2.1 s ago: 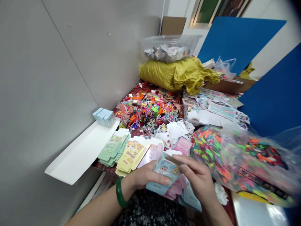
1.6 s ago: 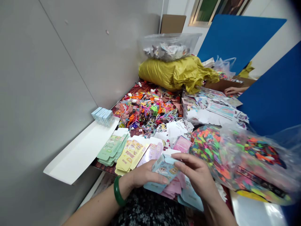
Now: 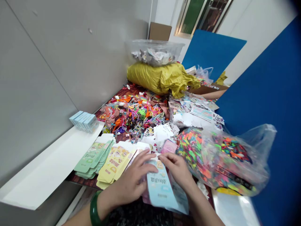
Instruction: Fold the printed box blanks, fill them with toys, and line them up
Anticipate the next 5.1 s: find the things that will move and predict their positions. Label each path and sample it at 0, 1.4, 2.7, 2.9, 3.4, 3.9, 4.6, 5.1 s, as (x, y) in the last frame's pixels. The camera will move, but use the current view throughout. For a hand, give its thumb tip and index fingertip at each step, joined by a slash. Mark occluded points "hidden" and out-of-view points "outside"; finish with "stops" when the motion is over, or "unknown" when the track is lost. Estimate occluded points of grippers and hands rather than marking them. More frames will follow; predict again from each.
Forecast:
light blue printed box: (159, 182) (156, 170) (155, 171) (154, 170) (152, 168) (153, 167) (157, 169) (154, 167)
small white-backed sticker: hidden hidden (170, 122) (174, 119) (175, 128) (177, 151) hidden hidden
left hand: (149, 178)/(157, 167) (153, 173)/(156, 158) (152, 174)/(155, 162) (151, 172)/(154, 160) (152, 168)/(153, 158) (152, 167)/(154, 157) (155, 170)/(157, 156) (152, 167)/(153, 156)
right hand: (162, 154)/(160, 156) (171, 144)/(170, 145) (175, 122)/(176, 123) (180, 122)/(181, 122) (184, 133)/(186, 133) (183, 146)/(182, 146) (169, 156)/(167, 158) (215, 141)/(210, 139)

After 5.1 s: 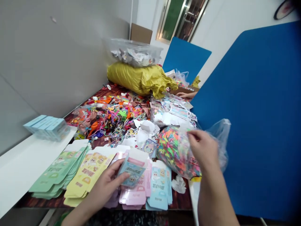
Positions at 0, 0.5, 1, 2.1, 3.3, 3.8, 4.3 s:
light blue printed box: (132, 171) (135, 171) (133, 172) (111, 174) (106, 172) (103, 175) (99, 168)
left hand: (129, 172)/(132, 160) (133, 170)/(134, 159) (133, 171)/(135, 161) (108, 179)/(112, 169) (102, 178)/(107, 169) (100, 180)/(106, 170) (94, 175)/(99, 166)
right hand: (188, 137)/(185, 136) (201, 140)/(201, 143) (198, 135)/(200, 137) (123, 128)/(122, 131) (127, 121)/(127, 124) (124, 129)/(120, 130) (110, 131)/(111, 131)

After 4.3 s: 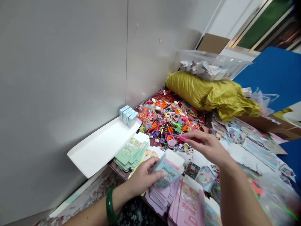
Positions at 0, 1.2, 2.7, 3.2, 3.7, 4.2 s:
light blue printed box: (168, 169) (171, 177) (190, 191) (190, 191) (191, 196) (194, 196)
small green toy: (177, 127) (178, 121) (187, 190) (186, 190) hidden hidden
left hand: (166, 175)/(166, 167) (170, 181)/(169, 173) (183, 194)/(186, 183) (181, 185)/(186, 179) (189, 205)/(188, 190) (192, 195)/(193, 190)
right hand: (184, 140)/(180, 139) (179, 122)/(177, 122) (192, 188)/(188, 185) (193, 192)/(187, 185) (196, 206)/(191, 197) (198, 198)/(196, 195)

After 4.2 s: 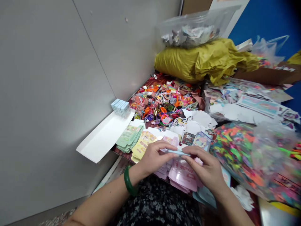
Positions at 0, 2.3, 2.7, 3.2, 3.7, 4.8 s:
light blue printed box: (177, 154) (124, 107) (128, 107) stops
light blue printed box: hidden (210, 179) (210, 179) (210, 179) (219, 190) (193, 165)
left hand: (178, 155)/(179, 151) (129, 111)/(128, 107) (176, 161)/(181, 150) (189, 190)/(195, 169) (192, 192)/(197, 169) (199, 192)/(221, 176)
right hand: (184, 156)/(182, 153) (217, 184)/(225, 190) (223, 182)/(228, 191) (225, 181)/(230, 195) (238, 193)/(237, 201) (212, 165)/(214, 172)

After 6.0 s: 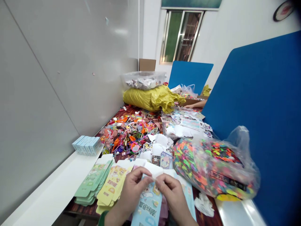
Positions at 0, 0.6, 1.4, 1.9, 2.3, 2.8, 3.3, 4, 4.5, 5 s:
light blue printed box: (149, 204) (151, 195) (146, 200) (146, 199) (142, 185) (143, 181) (143, 177) (144, 178) (148, 178) (148, 180)
purple picture card: (166, 160) (166, 160) (166, 160) (166, 160) (166, 161) (167, 152) (145, 170) (148, 170) (151, 170) (152, 172)
left hand: (153, 176)/(150, 180) (154, 194)/(150, 165) (154, 202)/(158, 188) (145, 180)/(146, 170) (141, 191)/(143, 180) (143, 182)/(143, 170) (142, 181)/(142, 169) (142, 180)/(143, 169) (147, 179)/(146, 169) (148, 179)/(146, 170)
right hand: (155, 180)/(155, 188) (158, 176)/(161, 159) (154, 187)/(150, 180) (153, 173)/(152, 172) (165, 154)/(163, 152) (171, 141)/(174, 144) (159, 154)/(159, 155) (159, 154)/(158, 156) (160, 161)/(159, 162) (217, 151)/(221, 155)

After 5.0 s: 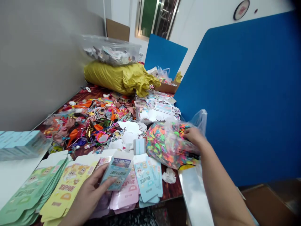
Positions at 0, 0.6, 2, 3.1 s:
light blue printed box: (117, 173) (117, 172) (114, 173) (99, 170)
purple picture card: (121, 164) (121, 162) (118, 163) (103, 159)
left hand: (115, 175)/(113, 163) (115, 174)/(116, 162) (111, 174)/(114, 162) (96, 175)/(100, 161)

